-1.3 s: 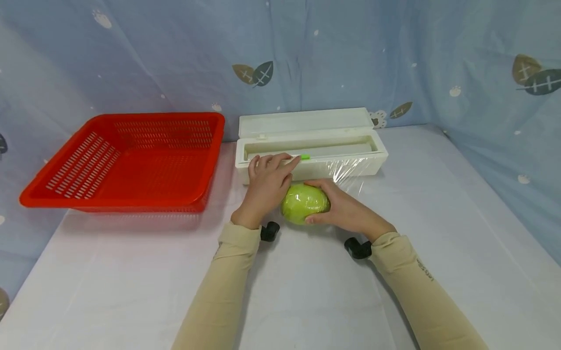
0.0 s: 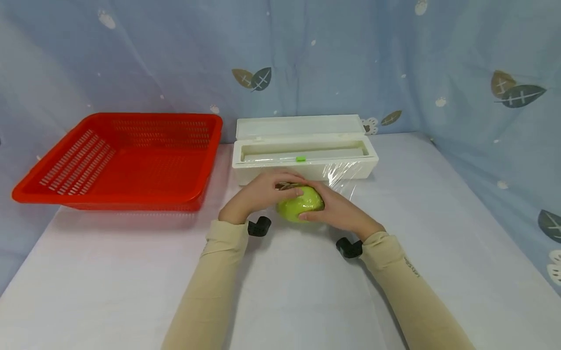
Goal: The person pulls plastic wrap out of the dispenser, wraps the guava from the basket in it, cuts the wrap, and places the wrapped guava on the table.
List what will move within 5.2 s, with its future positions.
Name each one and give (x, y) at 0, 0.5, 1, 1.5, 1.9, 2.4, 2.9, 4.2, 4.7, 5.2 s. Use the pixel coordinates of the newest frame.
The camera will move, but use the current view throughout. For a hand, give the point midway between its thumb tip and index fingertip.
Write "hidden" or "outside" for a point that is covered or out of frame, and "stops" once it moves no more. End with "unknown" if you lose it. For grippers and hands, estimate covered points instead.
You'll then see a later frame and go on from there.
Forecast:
left hand: (303, 187) (304, 199) stops
right hand: (298, 199) (299, 195) (310, 177) (311, 160) (295, 168) (292, 170) (291, 169) (293, 167) stops

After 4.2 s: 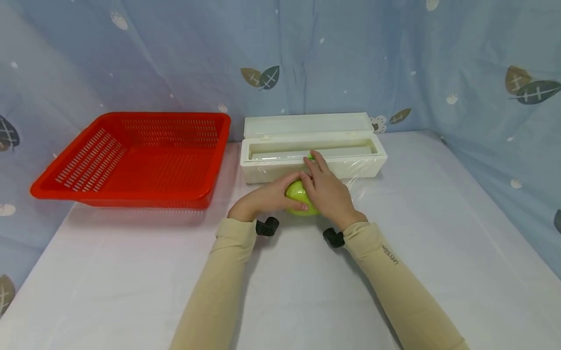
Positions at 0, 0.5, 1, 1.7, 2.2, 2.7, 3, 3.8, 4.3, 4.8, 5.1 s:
green slide cutter: (312, 157) (313, 158) (315, 157) (317, 159) (320, 158) (326, 159) (328, 158) (332, 157) hidden hidden hidden
clear plastic wrap sheet: (335, 175) (335, 176) (336, 175) (306, 187) (307, 185) (310, 185) (311, 185) (315, 183) (317, 183) (322, 184) (324, 184)
left hand: (309, 196) (310, 195) (310, 195) (310, 193) (311, 192) (311, 191) (310, 192) (304, 179) stops
right hand: (301, 165) (302, 165) (304, 165) (305, 165) (307, 165) (311, 165) (314, 165) (318, 164) (323, 163) (327, 163) (329, 163)

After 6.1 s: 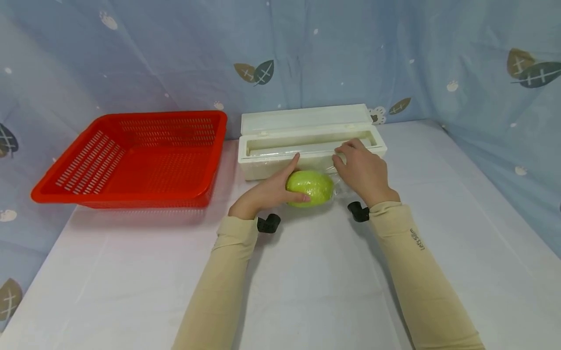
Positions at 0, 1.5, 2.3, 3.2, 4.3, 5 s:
clear plastic wrap sheet: (328, 180) (332, 181) (335, 182) (336, 182) (337, 182) (341, 183)
left hand: (303, 174) (303, 174) (303, 174) (303, 173) (305, 177) (312, 184)
right hand: (334, 155) (342, 150) (351, 148) (367, 143) (386, 144) (360, 182)

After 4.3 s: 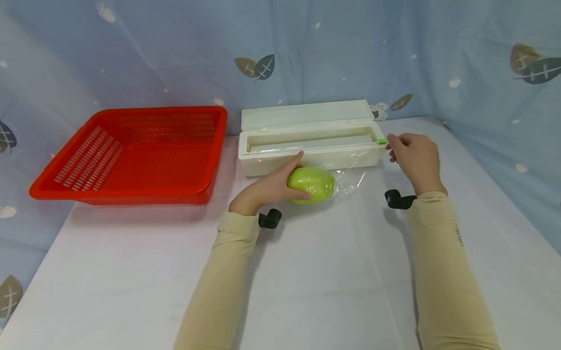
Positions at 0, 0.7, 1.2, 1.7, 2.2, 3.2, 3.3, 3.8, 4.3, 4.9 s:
clear plastic wrap sheet: (338, 179) (342, 180) (343, 181) (338, 177) (331, 180) (319, 182) (320, 182) stops
left hand: (307, 174) (314, 181) (318, 183) (322, 184) (327, 186) (320, 181) (321, 183) (320, 182) (320, 178) (322, 183)
right hand: (388, 141) (361, 178) (362, 182) (350, 172) (335, 160) (319, 163) (319, 162) (317, 164) (316, 160) (326, 154)

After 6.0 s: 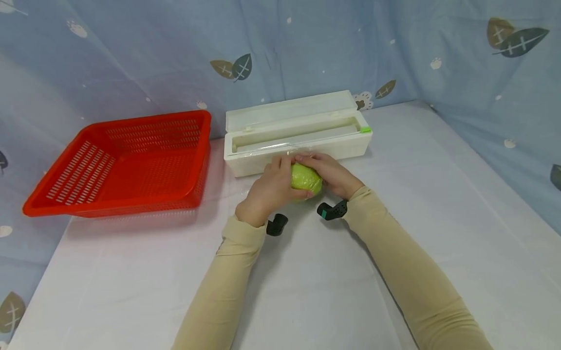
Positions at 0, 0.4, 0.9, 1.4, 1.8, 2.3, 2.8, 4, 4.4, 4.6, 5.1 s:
green guava: (302, 181) (300, 181) (296, 180) (295, 180) (294, 181) (293, 181) (293, 179) (291, 181) (287, 182) (289, 182) (292, 184)
clear plastic wrap sheet: (304, 177) (302, 176) (297, 175) (295, 176) (294, 177) (292, 177) (292, 175) (290, 176) (285, 177) (274, 174) (271, 175)
left hand: (301, 176) (300, 176) (300, 175) (296, 176) (295, 177) (294, 175) (296, 176) (292, 181) (286, 170) (262, 162) (246, 168)
right hand: (294, 158) (294, 156) (291, 159) (292, 162) (290, 167) (290, 173) (292, 180) (278, 170) (278, 171) (282, 172) (287, 174)

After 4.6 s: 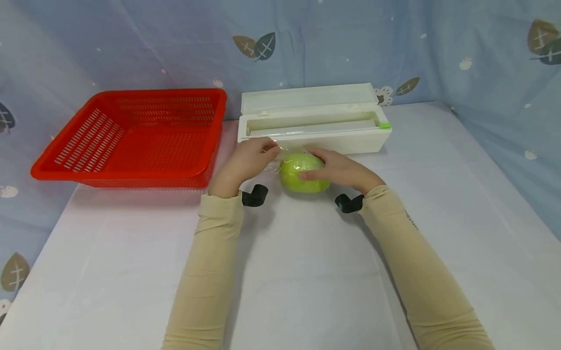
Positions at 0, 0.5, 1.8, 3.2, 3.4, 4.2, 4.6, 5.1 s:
clear plastic wrap sheet: (289, 163) (286, 163) (287, 164) (298, 164) (299, 163) (307, 169) (309, 173) (309, 174)
left hand: (278, 150) (261, 154) (272, 160) (280, 158) (286, 160) (304, 150) (313, 154) (317, 167)
right hand: (298, 162) (303, 164) (306, 167) (307, 169) (307, 169) (305, 164) stops

